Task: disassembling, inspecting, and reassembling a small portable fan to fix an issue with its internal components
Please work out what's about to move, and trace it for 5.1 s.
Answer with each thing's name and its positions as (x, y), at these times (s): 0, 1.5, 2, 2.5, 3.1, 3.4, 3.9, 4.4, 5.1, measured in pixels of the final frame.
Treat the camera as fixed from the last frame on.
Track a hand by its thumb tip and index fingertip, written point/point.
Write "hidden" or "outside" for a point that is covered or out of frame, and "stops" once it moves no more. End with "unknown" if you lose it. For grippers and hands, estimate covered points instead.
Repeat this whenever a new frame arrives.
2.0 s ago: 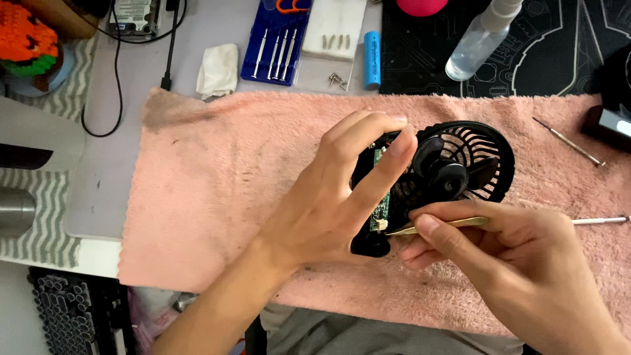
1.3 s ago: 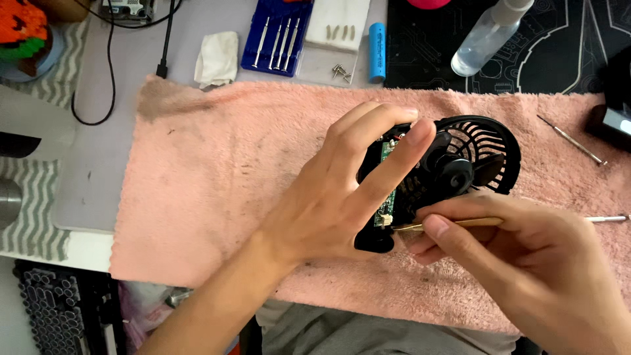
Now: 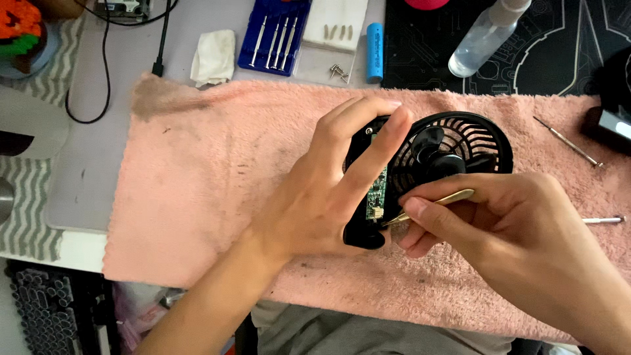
black portable fan body with exposed circuit board: (426, 176) (426, 175) (426, 178) (437, 177) (427, 175) (434, 177) (438, 184) (444, 189) (454, 202)
gold tweezers: (432, 206) (433, 207) (485, 203) (559, 123) hidden hidden hidden (534, 126) (534, 126)
left hand: (413, 247)/(402, 122) (408, 261)/(405, 126) (405, 253)/(403, 128) (404, 225)/(398, 115) (389, 210)/(391, 108) (410, 224)/(397, 110) (407, 244)/(439, 107) (395, 269)/(462, 104) (435, 276)/(446, 116)
right hand: (408, 206)/(395, 222) (414, 214)/(398, 224) (481, 198)/(467, 195) (558, 127)/(566, 125) (510, 132)/(491, 166) (512, 125)/(525, 178) (520, 132)/(529, 188) (526, 136)/(545, 195) (546, 139)/(528, 206)

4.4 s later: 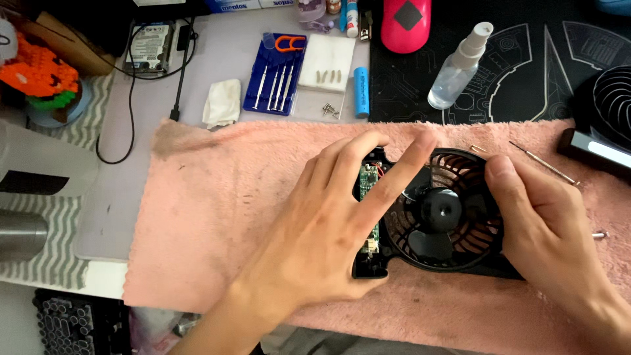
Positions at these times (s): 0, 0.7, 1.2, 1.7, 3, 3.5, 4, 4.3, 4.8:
black portable fan body with exposed circuit board: (426, 211) (429, 223) (427, 227) (431, 224) (429, 236) (431, 236) (431, 234) (434, 228) (414, 217)
left hand: (390, 288)/(422, 141) (412, 290)/(399, 156) (404, 289)/(382, 166) (411, 319)/(348, 144) (408, 314)/(362, 148) (408, 306)/(365, 152) (397, 288)/(375, 151) (333, 210)/(401, 173) (367, 251)/(365, 163)
right hand: (496, 161)/(519, 214) (511, 163)/(505, 224) (514, 169)/(477, 197) (512, 167)/(470, 183) (521, 176)/(473, 185) (519, 174)/(469, 185) (513, 171)/(475, 212) (519, 172)/(476, 215) (495, 188)/(459, 197)

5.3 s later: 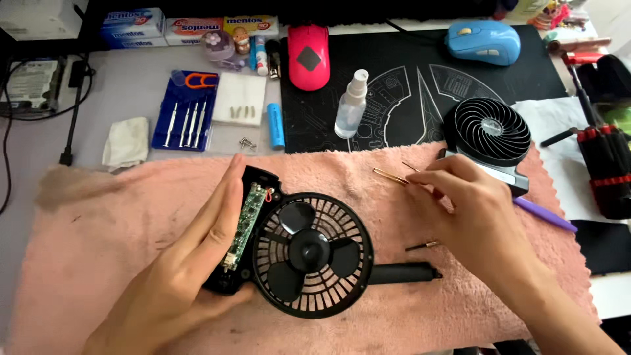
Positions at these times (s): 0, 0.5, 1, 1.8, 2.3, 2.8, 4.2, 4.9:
black portable fan body with exposed circuit board: (292, 248) (304, 262) (282, 247) (292, 244) (296, 244) (287, 239) (299, 249) (301, 244)
gold tweezers: (402, 180) (337, 218) (247, 270) (249, 275) (249, 273) (260, 251) hidden (377, 213)
left hand: (257, 283)/(246, 178) (271, 296)/(264, 178) (260, 287)/(270, 186) (265, 291)/(277, 191) (268, 289)/(279, 192) (260, 273)/(269, 175) (268, 271)/(266, 177) (263, 267)/(263, 174)
right hand: (411, 188)/(406, 179) (376, 229)/(365, 218) (292, 276)/(284, 275) (283, 287)/(277, 277) (285, 287)/(277, 271) (292, 256)/(290, 256) (387, 198)/(380, 181) (331, 203)/(355, 236)

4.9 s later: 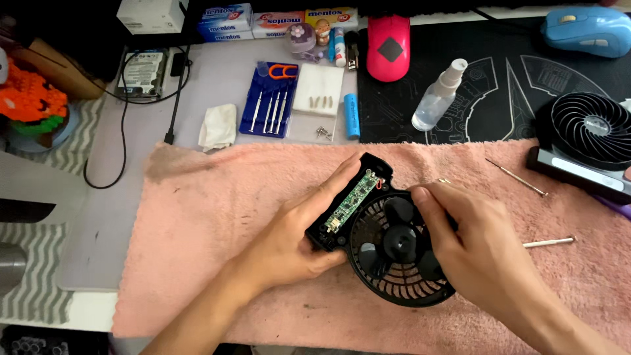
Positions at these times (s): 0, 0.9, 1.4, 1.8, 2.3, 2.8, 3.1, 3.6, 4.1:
black portable fan body with exposed circuit board: (385, 233) (378, 225) (372, 223) (380, 234) (395, 240) (395, 232) (395, 234) (393, 231) (387, 232)
gold tweezers: (446, 181) (446, 181) (446, 181) (446, 181) (446, 181) (446, 181) (461, 194) (434, 259) (399, 282)
left hand: (347, 250)/(357, 162) (341, 248)/(349, 159) (343, 259)/(346, 156) (357, 292)/(345, 167) (376, 284)/(357, 170) (378, 279)/(376, 185) (380, 281)/(369, 186) (378, 274)/(359, 189) (371, 258)/(355, 192)
right hand: (414, 196)/(437, 231) (407, 185)/(435, 223) (399, 183)/(425, 220) (397, 188)/(421, 217) (404, 193)/(425, 214) (470, 165)/(447, 155) (472, 194)/(473, 188) (441, 270)/(431, 255) (390, 283)/(389, 282)

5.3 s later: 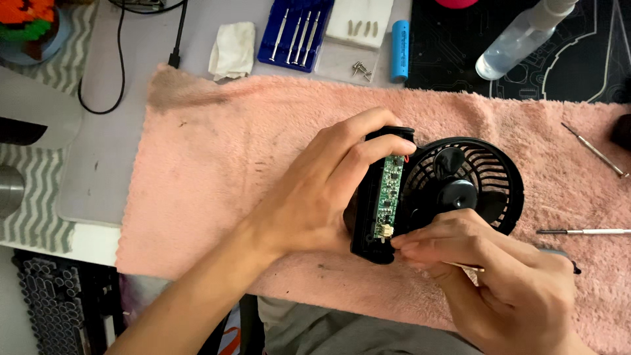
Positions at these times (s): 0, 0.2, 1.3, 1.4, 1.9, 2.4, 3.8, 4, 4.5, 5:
black portable fan body with exposed circuit board: (435, 195) (436, 196) (438, 193) (440, 193) (444, 199) (442, 186) (452, 247) (446, 258) (446, 234) (429, 189)
gold tweezers: (449, 262) (448, 262) (445, 260) (448, 259) (459, 260) (572, 140) stops
left hand: (410, 235)/(405, 146) (409, 231)/(404, 146) (402, 218)/(404, 141) (404, 225)/(403, 142) (407, 225)/(404, 149) (406, 251)/(399, 128) outside/(407, 215) outside/(414, 240) outside/(390, 184) (394, 272)/(368, 174)
right hand: (418, 244)/(409, 253) (416, 245)/(409, 254) (428, 250)/(421, 258) (434, 252)/(428, 257) (454, 260)/(456, 258) (584, 149)/(577, 142) (568, 182)/(517, 169) (558, 189)/(506, 168) (563, 165)/(507, 147) (419, 115)/(412, 126)

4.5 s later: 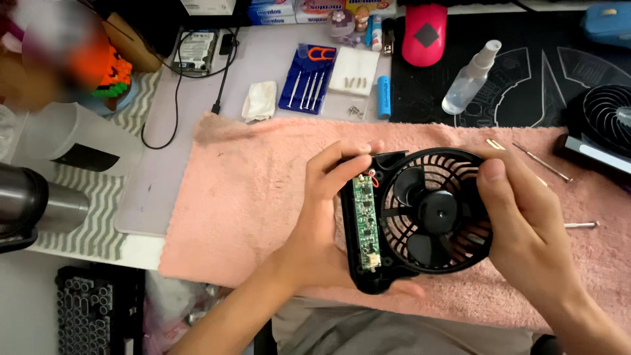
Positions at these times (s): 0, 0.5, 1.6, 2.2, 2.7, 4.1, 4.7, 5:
black portable fan body with exposed circuit board: (416, 217) (411, 197) stops
black plastic battery cover: (501, 241) (501, 241) (501, 241) (501, 241) (501, 241) (516, 247) (523, 248) (523, 248)
left hand: (409, 294)/(362, 163) (384, 255)/(359, 179) (385, 259)/(391, 141) (396, 261)/(412, 139) (396, 264)/(412, 139) (377, 249)/(373, 199) (372, 228)/(366, 191) (371, 218)/(367, 175)
right hand: (488, 164)/(457, 158) (394, 140)/(393, 150) (496, 266)/(488, 179) (534, 222)/(519, 211) (535, 229)/(522, 213) (536, 261)/(526, 245) outside (608, 183)/outside

